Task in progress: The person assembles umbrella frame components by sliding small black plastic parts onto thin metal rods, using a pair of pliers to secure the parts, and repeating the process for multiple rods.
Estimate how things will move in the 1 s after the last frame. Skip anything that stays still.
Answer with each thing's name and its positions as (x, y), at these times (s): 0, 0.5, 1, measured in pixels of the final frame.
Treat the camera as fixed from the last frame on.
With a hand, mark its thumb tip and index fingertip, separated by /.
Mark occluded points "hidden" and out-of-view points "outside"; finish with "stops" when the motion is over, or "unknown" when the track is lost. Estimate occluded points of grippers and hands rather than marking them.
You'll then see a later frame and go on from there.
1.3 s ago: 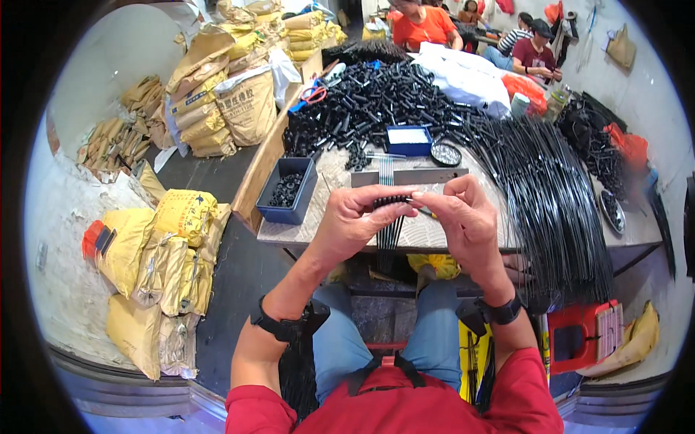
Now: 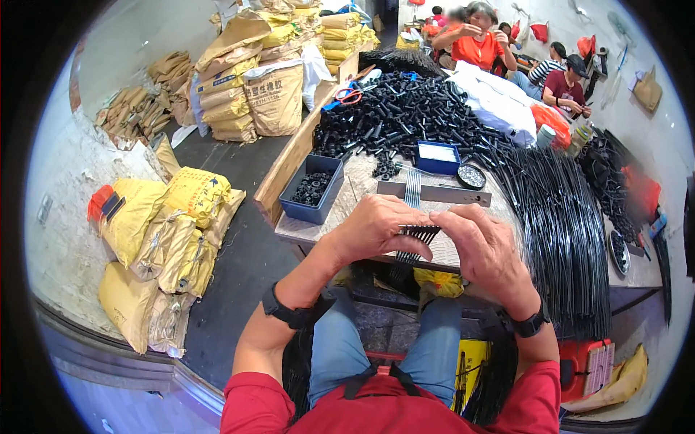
bundle of black metal umbrella ribs: (413, 237) (412, 249) (486, 373)
left hand: (425, 253)/(432, 225) (408, 284)/(427, 241) (420, 323)/(416, 307)
right hand: (456, 240)/(440, 214) (442, 295)/(437, 281) unknown

